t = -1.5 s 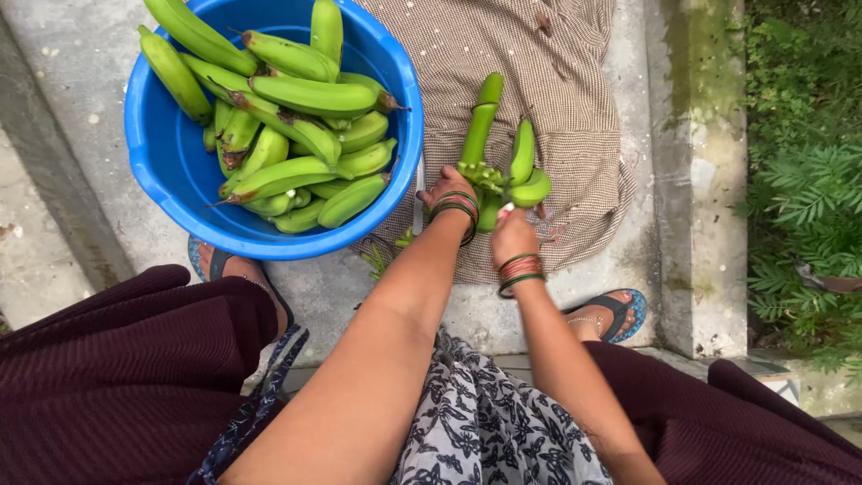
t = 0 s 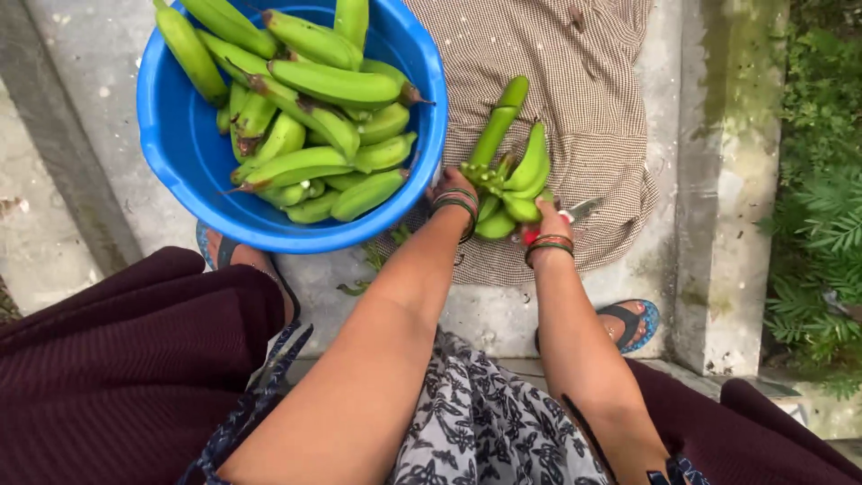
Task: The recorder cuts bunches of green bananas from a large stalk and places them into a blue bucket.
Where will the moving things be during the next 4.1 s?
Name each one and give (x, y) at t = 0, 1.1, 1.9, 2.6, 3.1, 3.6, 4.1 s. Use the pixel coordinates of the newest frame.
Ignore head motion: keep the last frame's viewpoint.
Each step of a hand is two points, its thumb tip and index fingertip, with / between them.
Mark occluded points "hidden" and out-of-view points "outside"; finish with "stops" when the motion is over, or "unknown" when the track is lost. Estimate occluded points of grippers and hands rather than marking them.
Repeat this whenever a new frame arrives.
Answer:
red-handled knife: (566, 217) (554, 187) (514, 215) (559, 193) (541, 132) (463, 117) (548, 198)
large green banana stalk: (481, 160) (482, 158) (482, 163) (476, 159) (474, 156) (487, 114) (477, 156)
plump curved green banana: (521, 206) (380, 153) stops
tapered green banana: (531, 155) (531, 155) (531, 155) (531, 155) (513, 134) (400, 120) (227, 123)
left hand: (464, 180)/(451, 174) (465, 177)/(452, 168) (467, 179)/(455, 174) (457, 175)/(449, 170) (453, 169)/(436, 158) (461, 163)/(441, 144) (468, 187)/(450, 171)
right hand: (543, 193)/(537, 203) (547, 193)/(554, 196) (510, 218)/(519, 217) (538, 206)/(550, 209) (508, 146)/(526, 163) (431, 147)/(453, 159) (542, 202)/(544, 212)

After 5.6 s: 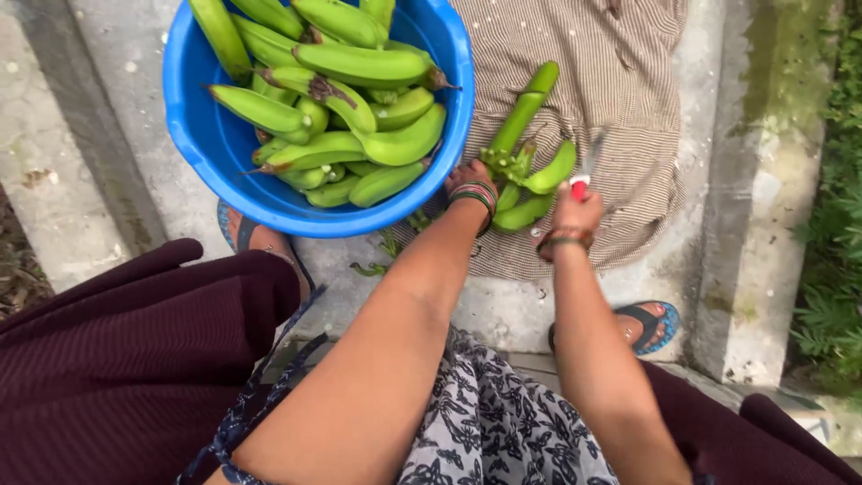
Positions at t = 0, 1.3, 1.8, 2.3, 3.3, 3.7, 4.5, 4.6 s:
red-handled knife: (582, 179) (528, 214) (520, 213) (518, 212) (598, 167) (592, 97) (503, 224) (503, 225)
long green banana: (554, 170) (554, 170) (554, 170) (554, 170) (562, 161) (402, 49) (352, 68) (352, 68)
left hand: (489, 189)/(469, 167) (479, 180)/(460, 160) (484, 185)/(465, 161) (484, 181)/(470, 167) (476, 181)/(458, 163) (483, 185)/(459, 159) (466, 188)/(461, 185) (464, 186)/(460, 184)
right hand: (568, 182)/(579, 193) (532, 212)/(520, 227) (515, 215)/(524, 224) (510, 221)/(515, 229) (566, 168)/(572, 175) (554, 95)/(548, 101) (495, 230)/(503, 237) (494, 230)/(499, 240)

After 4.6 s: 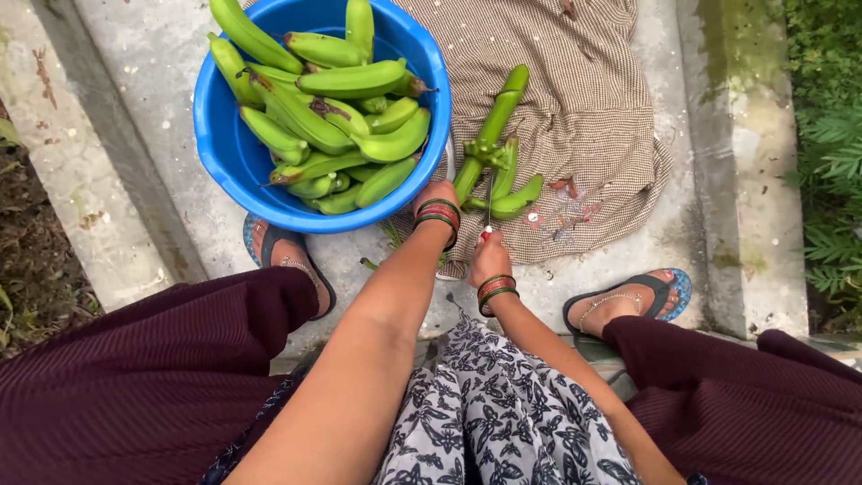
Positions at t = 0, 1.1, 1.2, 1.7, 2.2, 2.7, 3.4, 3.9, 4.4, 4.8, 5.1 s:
red-handled knife: (488, 228) (475, 211) (475, 220) (473, 217) (471, 215) (470, 224) (478, 232) (562, 235) (559, 231) (593, 217) (501, 132)
large green banana stalk: (480, 154) (465, 153) (464, 152) (466, 143) (465, 141) (465, 148) (472, 135) (522, 149) stops
curved light green banana: (519, 199) (519, 199) (519, 199) (519, 199) (519, 199) (519, 199) (519, 199) (519, 199) (530, 238) (553, 213) (453, 144)
left hand: (447, 198)/(444, 197) (444, 196)/(441, 192) (443, 203)/(437, 202) (447, 186)/(443, 185) (440, 205)/(438, 191) (441, 197)/(434, 189) (433, 184)/(431, 184) (471, 243)/(484, 205) (461, 172)/(531, 176) (437, 148)/(522, 139) (498, 170)/(596, 157)
right hand: (479, 234)/(487, 243) (475, 219)/(482, 220) (476, 235)/(483, 235) (470, 239)/(480, 231) (464, 232)/(471, 231) (467, 231)/(476, 235) (475, 248)/(484, 251) (540, 233)/(545, 242) (527, 224)/(547, 232) (560, 210)/(563, 225) (474, 161)/(481, 167)

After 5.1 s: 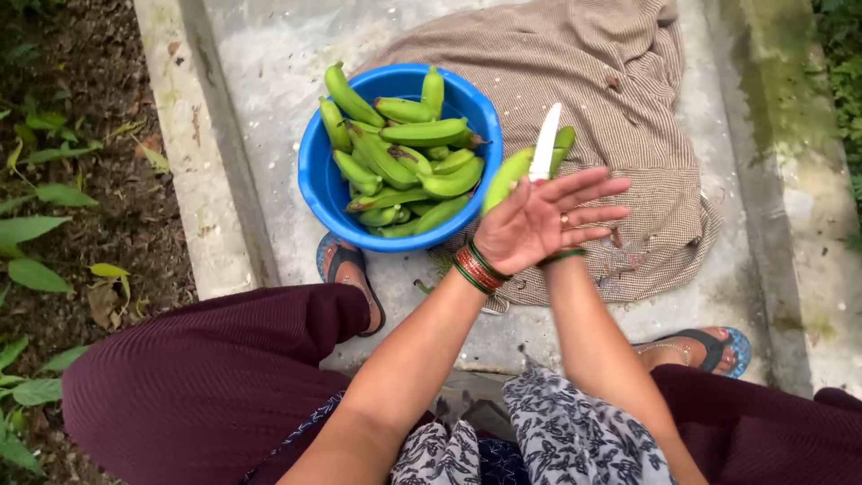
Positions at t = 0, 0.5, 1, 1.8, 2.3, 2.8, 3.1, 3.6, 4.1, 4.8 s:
red-handled knife: (541, 164) (560, 203) (640, 258) stops
large green banana stalk: (559, 148) (559, 148) (559, 148) (510, 209) (514, 211) (512, 216) (517, 221) (538, 237) (654, 192) (620, 161)
curved light green banana: (506, 179) (414, 211) stops
slender dark-tipped green banana: (554, 223) (553, 229) (551, 234) (541, 146) (460, 141) stops
left hand: (526, 175)/(605, 171) (455, 164)/(521, 144) (482, 175)/(529, 165) (521, 234)/(532, 235) (512, 235)/(509, 229) (533, 284)/(535, 286) (538, 300)/(540, 303) (564, 316)/(572, 319) (611, 328)/(621, 300) (537, 168)/(560, 103)
right hand: (524, 193)/(530, 198) (543, 208)/(550, 208) (553, 241)/(578, 243) (543, 165)/(547, 172) (587, 204)/(581, 201) (523, 224)/(529, 230) (518, 213)/(533, 230) (537, 225)/(539, 233) (628, 208)/(629, 201) (644, 172)/(647, 157)

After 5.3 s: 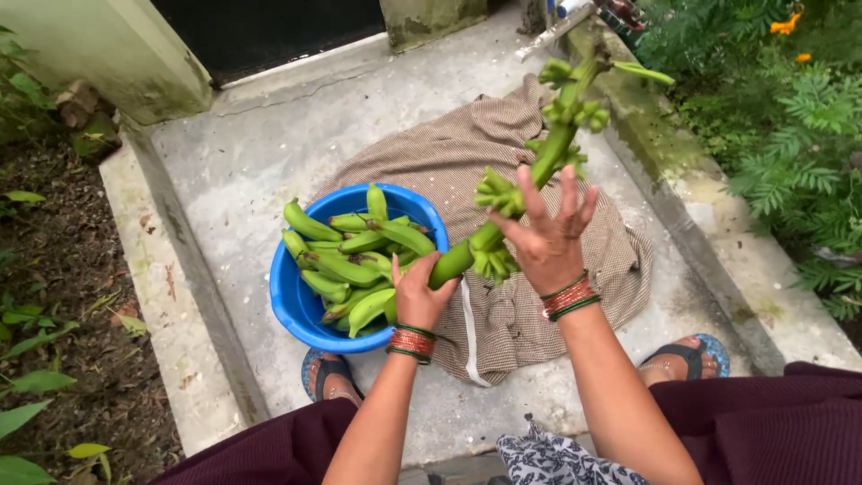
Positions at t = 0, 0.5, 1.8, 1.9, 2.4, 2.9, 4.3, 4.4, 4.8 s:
large green banana stalk: (519, 195) (429, 170) (513, 173) (534, 176) (520, 151) (506, 156) (507, 168) (510, 172) (492, 176)
left hand: (456, 278)/(439, 255) (462, 259)/(457, 233) (502, 297)/(480, 261) (506, 299)/(484, 261) (504, 295)/(486, 246) (502, 296)/(484, 252) (507, 295)/(481, 262) (506, 294)/(478, 260) (504, 289)/(487, 254)
right hand: (501, 226)/(489, 219) (518, 252)/(509, 211) (468, 308)/(468, 289) (473, 299)/(471, 279) (498, 307)/(484, 277) (497, 309)/(484, 283) (507, 326)/(487, 307) (507, 324)/(486, 300) (495, 318)/(478, 298)

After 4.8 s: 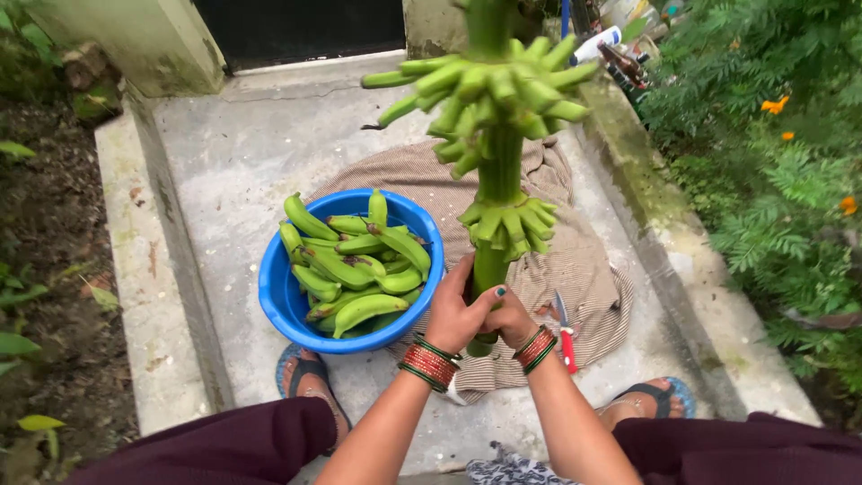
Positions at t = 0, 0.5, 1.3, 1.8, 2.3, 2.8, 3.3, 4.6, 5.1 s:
large green banana stalk: (500, 182) (461, 172) (458, 174) (497, 170) (456, 169) (489, 174) (467, 193) (523, 184) (502, 191)
left hand: (499, 289)/(486, 254) (489, 282)/(476, 244) (492, 283)/(473, 246) (492, 280)/(476, 243) (470, 266)/(449, 243) (488, 277)/(465, 253) (487, 284)/(470, 267) (505, 289)/(488, 248) (496, 277)/(480, 244)
right hand: (486, 323)/(470, 302) (462, 288)/(468, 275) (467, 286)/(472, 269) (475, 327)/(456, 304) (443, 297)/(446, 290) (465, 301)/(470, 294) (464, 323)/(457, 296) (482, 274)/(503, 260) (478, 277)/(495, 264)

